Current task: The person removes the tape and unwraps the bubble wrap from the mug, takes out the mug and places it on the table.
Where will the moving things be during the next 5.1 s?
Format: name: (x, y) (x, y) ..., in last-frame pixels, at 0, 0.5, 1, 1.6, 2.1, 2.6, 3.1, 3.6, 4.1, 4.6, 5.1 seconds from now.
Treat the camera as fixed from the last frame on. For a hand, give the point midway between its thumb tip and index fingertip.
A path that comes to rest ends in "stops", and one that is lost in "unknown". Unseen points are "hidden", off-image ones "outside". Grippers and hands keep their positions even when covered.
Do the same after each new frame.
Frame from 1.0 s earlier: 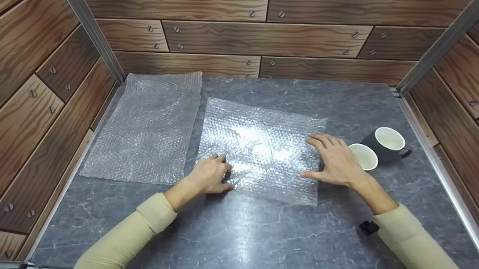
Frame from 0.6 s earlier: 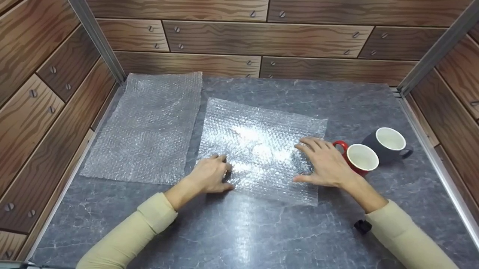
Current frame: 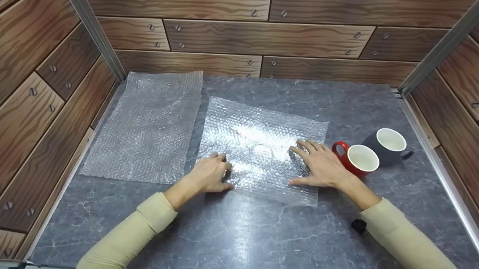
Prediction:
clear bubble wrap sheet: (262, 149) (261, 149) (260, 149) (260, 149) (258, 147) (257, 144) (255, 139) (253, 133) (251, 130) stops
left hand: (240, 181) (238, 179) (239, 174) (239, 168) (239, 163) (245, 168) (253, 178) (258, 182) (258, 184) (254, 185) (250, 183)
right hand: (294, 167) (293, 169) (292, 172) (291, 178) (289, 179) (285, 177) (280, 174) (274, 170) (271, 167) (276, 165) (282, 161)

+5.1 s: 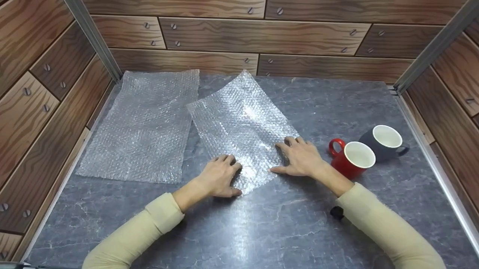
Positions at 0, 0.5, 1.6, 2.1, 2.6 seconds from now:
left hand: (248, 181) (239, 179) (222, 170) (218, 166) unknown

